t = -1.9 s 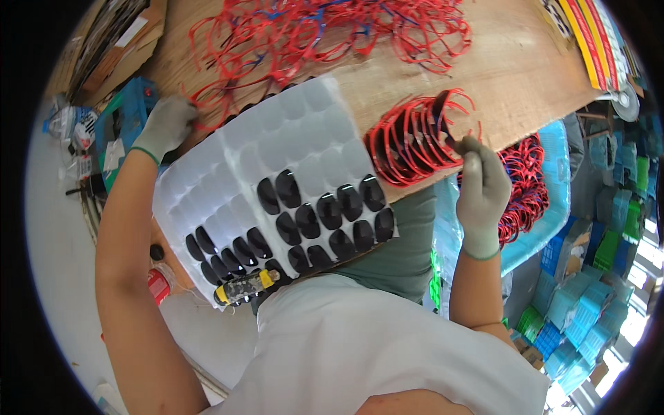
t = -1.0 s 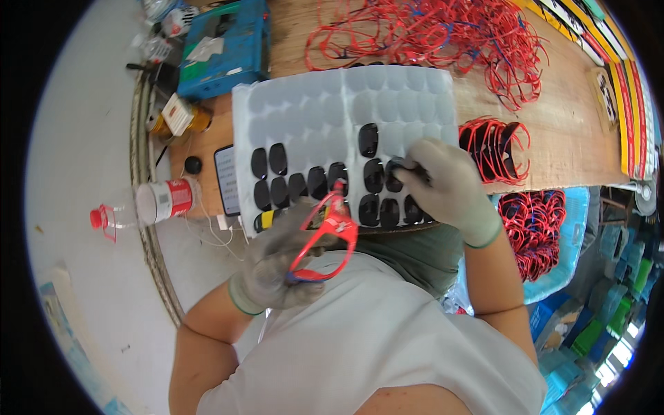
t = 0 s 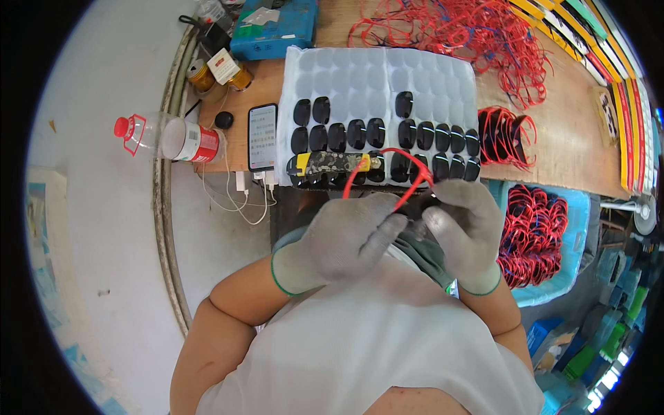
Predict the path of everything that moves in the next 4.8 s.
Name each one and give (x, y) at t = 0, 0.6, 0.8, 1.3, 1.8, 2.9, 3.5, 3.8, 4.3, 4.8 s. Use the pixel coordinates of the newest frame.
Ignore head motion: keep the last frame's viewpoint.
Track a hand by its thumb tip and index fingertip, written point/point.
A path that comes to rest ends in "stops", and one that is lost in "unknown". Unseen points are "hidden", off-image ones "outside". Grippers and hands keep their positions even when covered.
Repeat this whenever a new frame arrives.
red and blue sunglasses frame: (399, 205) (354, 183) (327, 161) (345, 173) (358, 173) (392, 232) (383, 229) (383, 226) (413, 225) (393, 258)
dark sunglass lens: (418, 206) (369, 179) (329, 152) (350, 164) (364, 167) (409, 229) (396, 225) (399, 224) (421, 224) (404, 260)
left hand: (395, 223)/(403, 206) (355, 200)/(362, 184) (321, 183)/(329, 169) (341, 186)/(348, 177) (348, 188)/(358, 182) (382, 252)/(390, 239) (375, 244)/(384, 228) (371, 244)/(384, 221) (397, 244)/(413, 212) (371, 274)/(385, 255)
right hand: (425, 219)/(433, 195) (426, 221)/(425, 212) (337, 350)/(347, 316) (341, 373)/(339, 353) (382, 358)/(377, 344) (418, 228)/(399, 233) (412, 212)/(400, 229) (412, 222)/(399, 228) (417, 234)/(407, 239) (402, 270)/(404, 241)

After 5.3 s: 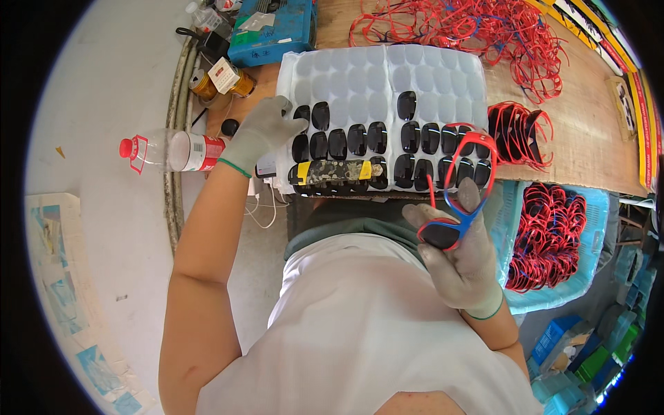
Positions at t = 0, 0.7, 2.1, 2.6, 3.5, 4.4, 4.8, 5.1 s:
red and blue sunglasses frame: (465, 213) (460, 210) (400, 230) (403, 234) (408, 251) (421, 241) (446, 261) (468, 211)
dark sunglass lens: (302, 115) (300, 114) (384, 228) (388, 229) (393, 258) (402, 230) (430, 254) (471, 193)
left hand: (301, 123)/(285, 111) (304, 117)/(286, 110) (362, 213)/(383, 214) (377, 208)/(382, 216) (370, 258)/(375, 257) (397, 254)/(399, 247) (414, 278)/(432, 253) (449, 220)/(463, 189)
right hand: (430, 246)/(455, 177) (430, 239)/(444, 193) (399, 253)/(390, 243) (404, 252)/(398, 238) (406, 271)/(397, 265) (407, 262)/(408, 257) (424, 284)/(428, 268) (462, 230)/(458, 210)

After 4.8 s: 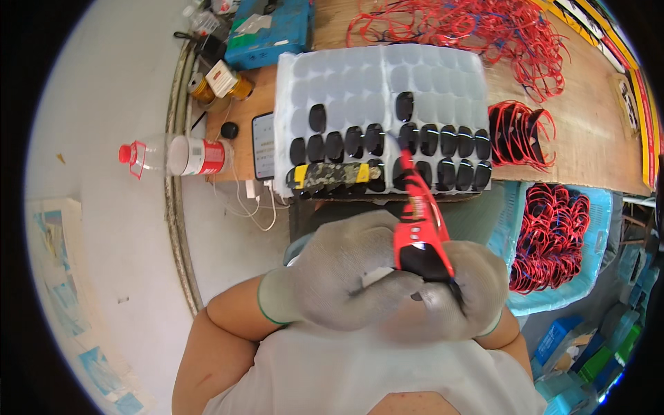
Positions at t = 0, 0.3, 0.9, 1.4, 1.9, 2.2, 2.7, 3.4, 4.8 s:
red and blue sunglasses frame: (441, 268) (465, 216) (534, 134) (539, 117) (543, 134) stops
red and blue sunglasses frame: hidden hidden (346, 38) (297, 63) (376, 210) (347, 198) (401, 262) (393, 248) (393, 187)
dark sunglass lens: (423, 261) (450, 209) (532, 120) (539, 106) hidden hidden hidden hidden hidden
dark sunglass lens: (405, 106) (405, 106) (405, 106) (405, 106) (402, 103) (407, 191) (422, 256) (407, 245) (408, 220)
left hand: (408, 285)/(426, 260) (445, 225)/(460, 193) (339, 32)/(339, 29) (302, 78)/(303, 64) (378, 226)/(391, 206) (357, 213)/(361, 185) (391, 270)/(410, 255) (376, 260)/(396, 252) (321, 109)/(306, 106)
right hand: (418, 291)/(422, 275) (459, 236)/(455, 215) (540, 141)/(539, 140) (536, 130)/(542, 121) (403, 111)/(412, 96) (403, 195)/(400, 162) (441, 247)/(421, 233) (431, 239)/(408, 247) (422, 246)/(415, 214)

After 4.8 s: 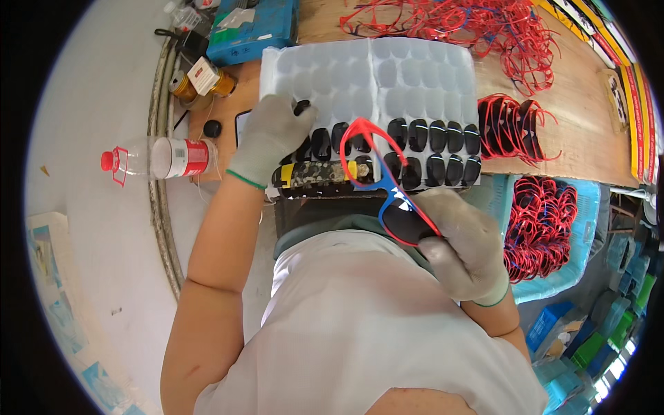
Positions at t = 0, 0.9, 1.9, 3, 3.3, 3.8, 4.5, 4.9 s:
red and blue sunglasses frame: (386, 187) (398, 209) (423, 227) (412, 208) (400, 219) (400, 220) (410, 227) (409, 233)
dark sunglass lens: (303, 109) (365, 178) (415, 224) (400, 202) (387, 211) (386, 211) (391, 215) (387, 222)
left hand: (309, 104)/(293, 101) (360, 178)/(359, 168) (406, 211)/(399, 218) (378, 193)/(398, 201) (370, 201)/(390, 203) (367, 209)/(374, 213) (384, 235)/(389, 237) (375, 233)/(382, 235)
right hand: (416, 245)/(409, 215) (397, 232)/(380, 193) (420, 243)/(419, 241) (404, 226)/(403, 229) (393, 236)/(403, 237) (398, 239)/(402, 244) (397, 246)/(402, 248) (398, 249)/(411, 254)

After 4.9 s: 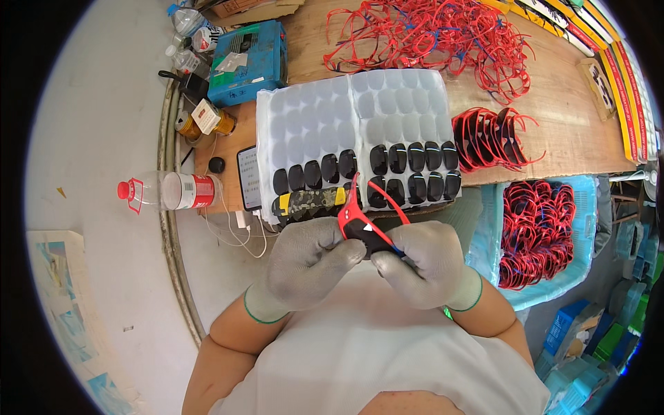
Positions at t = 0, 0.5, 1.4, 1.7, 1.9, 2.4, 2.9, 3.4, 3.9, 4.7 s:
red and blue sunglasses frame: (386, 243) (396, 239) (383, 218) (386, 209) (387, 207) (398, 240) (399, 249) (392, 220) (537, 133) (513, 133)
dark sunglass lens: (368, 237) (380, 236) (372, 211) (381, 197) (386, 191) (385, 190) (385, 189) (385, 188) (537, 126) hidden
left hand: (356, 245)/(364, 248) (365, 243)/(372, 245) (359, 218)/(360, 223) (373, 209)/(377, 210) (378, 207)/(390, 194) (382, 263)/(399, 233) (381, 269)/(388, 241) (394, 216)/(394, 190) (352, 52)/(342, 58) (299, 30)/(293, 18)
right hand: (376, 257)/(389, 261) (385, 257)/(393, 258) (388, 228)/(373, 240) (393, 217)/(381, 233) (401, 214)/(387, 223) (410, 246)/(405, 244) (399, 254)/(392, 254) (400, 244)/(392, 168) (532, 138)/(530, 136) (472, 149)/(476, 140)

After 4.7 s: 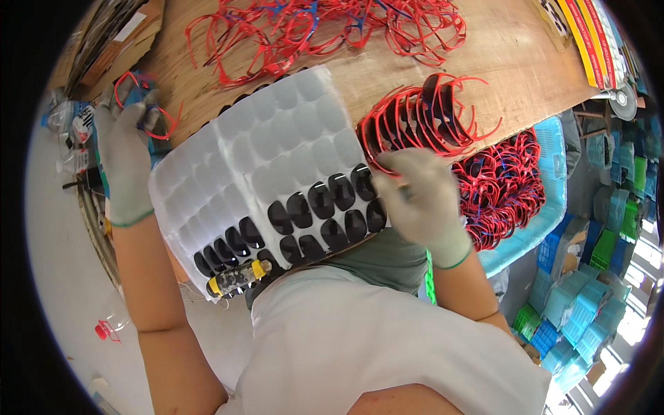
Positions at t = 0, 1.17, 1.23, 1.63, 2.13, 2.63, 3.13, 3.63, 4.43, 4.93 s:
red and blue sunglasses frame: (143, 106) (303, 333) (296, 335) (301, 353) (308, 353) (313, 352) (298, 349) (283, 345) (327, 361) (325, 363)
dark sunglass lens: (364, 183) (323, 330) (317, 329) (314, 342) (317, 339) (328, 343) (309, 338) (291, 336) (339, 353) (336, 354)
left hand: (136, 101)/(129, 83) (300, 342)/(302, 336) (296, 345)/(298, 337) (301, 360)/(308, 350) (298, 355)/(303, 349) (308, 363)/(310, 355) (295, 366)/(305, 350) (290, 359)/(288, 338) (328, 386)/(339, 364) (318, 368)/(315, 368)
right hand: (391, 173)/(394, 157) (332, 338)/(320, 329) (330, 334)/(321, 321) (320, 350)/(308, 343) (323, 342)/(311, 344) (335, 355)/(328, 348) (318, 336)/(311, 341) (301, 355)/(300, 352) (353, 360)/(336, 357) (327, 361)/(328, 356)

